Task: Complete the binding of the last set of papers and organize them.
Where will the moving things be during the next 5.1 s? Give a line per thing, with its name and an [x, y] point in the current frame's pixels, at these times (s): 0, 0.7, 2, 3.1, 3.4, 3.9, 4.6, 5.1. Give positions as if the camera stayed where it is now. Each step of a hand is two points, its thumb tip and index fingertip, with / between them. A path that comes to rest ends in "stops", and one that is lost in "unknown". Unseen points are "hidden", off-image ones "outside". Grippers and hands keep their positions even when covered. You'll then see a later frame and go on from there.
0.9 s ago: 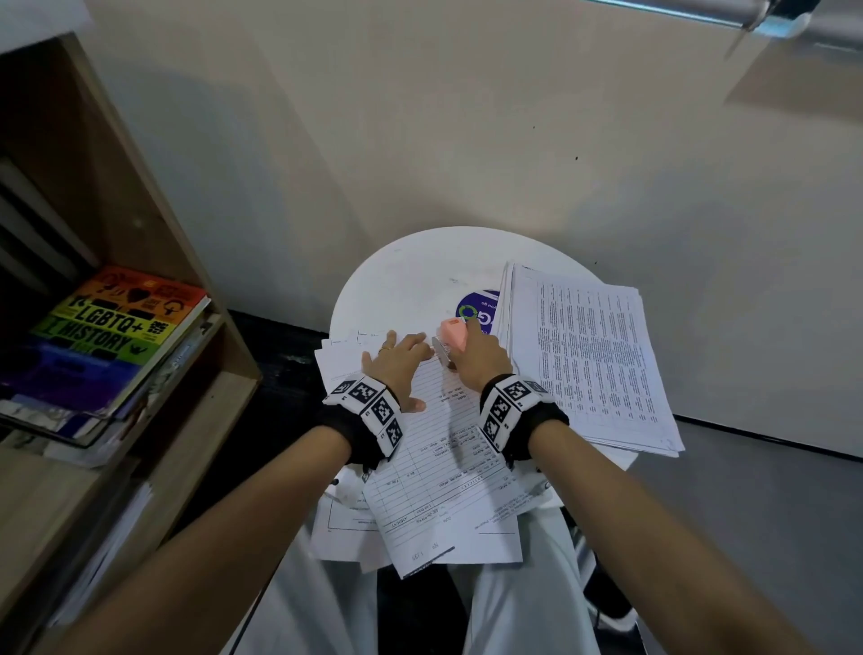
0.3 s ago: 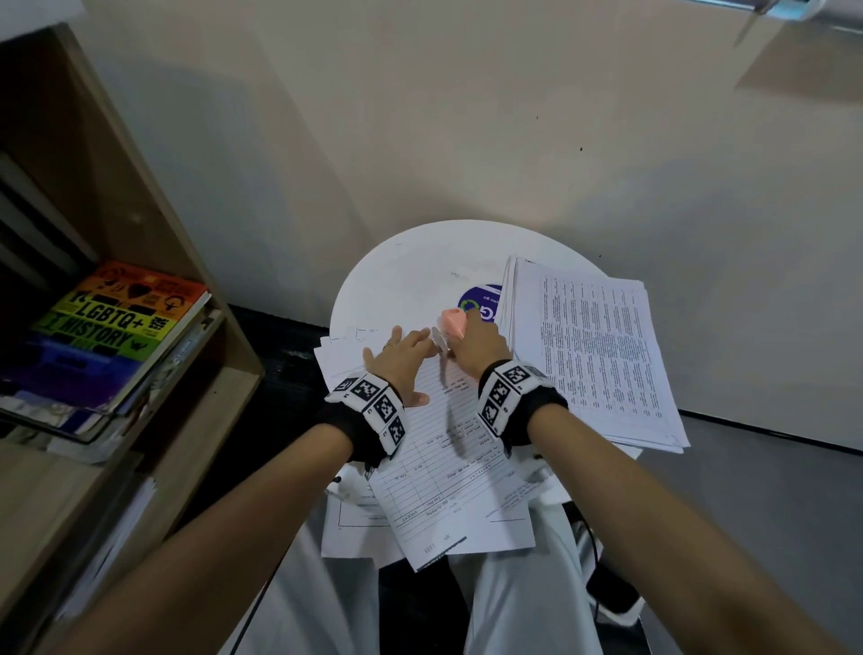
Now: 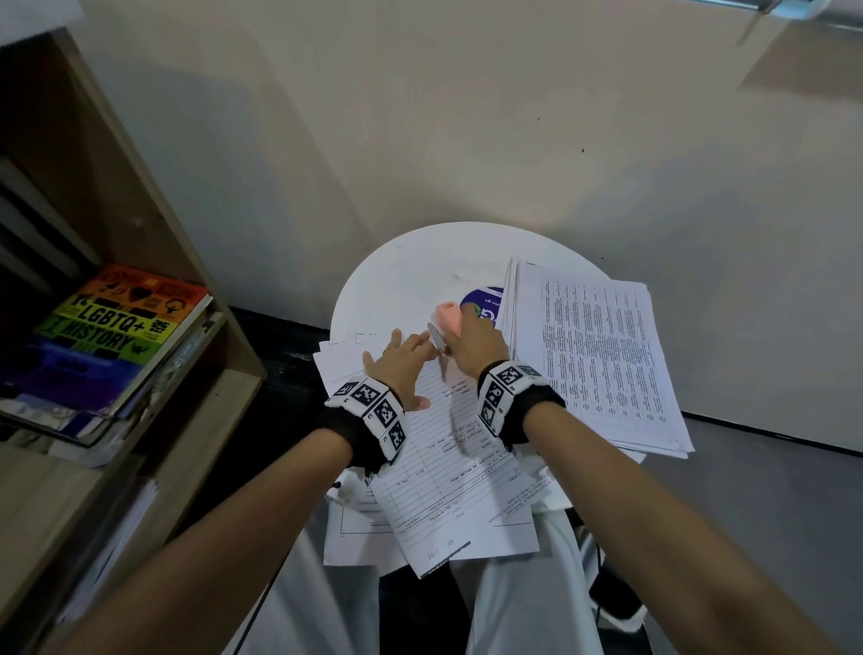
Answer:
pink stapler: [448, 321] [478, 311] outside [743, 542] [544, 383] [531, 378] [553, 398] [518, 417]
set of handwritten form sheets: [438, 462] [434, 450] [398, 416] [398, 416] [424, 426] [443, 423] [449, 421] [447, 436]
left hand: [426, 405]/[436, 351] [434, 384]/[435, 342] [681, 599]/[674, 601] [603, 438]/[604, 428] [374, 408]/[301, 383] [377, 413]/[369, 405] [392, 397]/[385, 387] [406, 428]/[354, 380]
right hand: [448, 331]/[464, 318] [469, 325]/[482, 297] outside [692, 546]/[717, 531] [517, 422]/[536, 403] [520, 418]/[531, 397] [518, 434]/[538, 422] [497, 446]/[515, 440]

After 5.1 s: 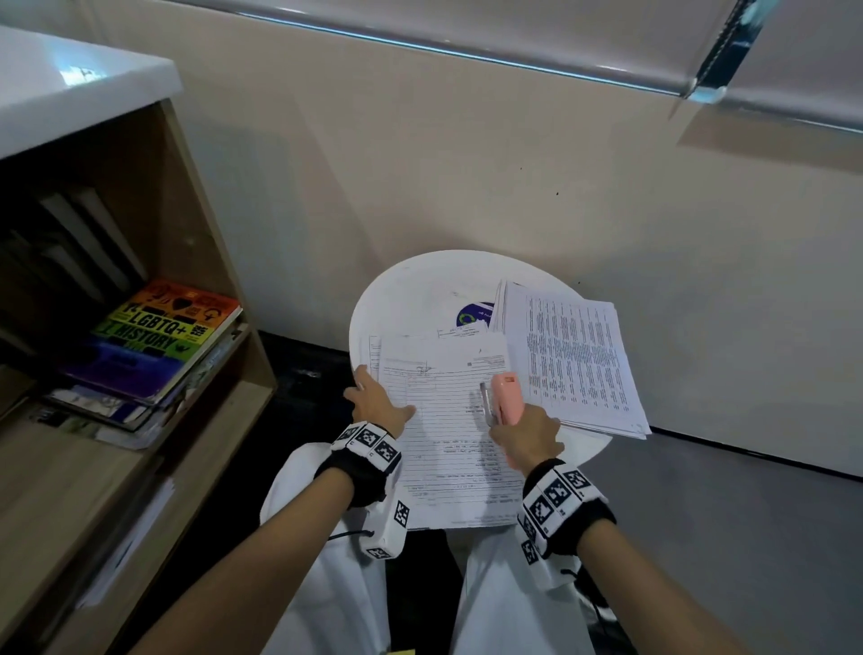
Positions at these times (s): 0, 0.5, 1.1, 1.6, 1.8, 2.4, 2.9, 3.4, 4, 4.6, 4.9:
pink stapler: [506, 402] [501, 362] [519, 315] [513, 288] [530, 272] [476, 141] [448, 144] [549, 345] [628, 360] [552, 357] [540, 348]
set of handwritten form sheets: [445, 429] [416, 373] [436, 312] [440, 298] [440, 294] [441, 328] [435, 328] [470, 318] [562, 359] [507, 351] [495, 349]
left hand: [413, 409]/[370, 370] [355, 336]/[357, 322] [390, 273]/[368, 253] [390, 251]/[384, 257] [385, 251]/[385, 258] [404, 252]/[401, 261] [401, 242]/[397, 253] [411, 241]/[413, 238] [521, 374]/[515, 348] [486, 355]/[448, 332] [469, 355]/[436, 332]
right hand: [488, 425]/[503, 423] [467, 393]/[493, 360] [478, 339]/[517, 295] [467, 311]/[493, 268] [480, 291]/[523, 261] [455, 96]/[449, 118] [418, 98]/[416, 134] [524, 320]/[530, 310] [609, 351]/[609, 359] [536, 337]/[557, 355] [527, 334]/[533, 353]

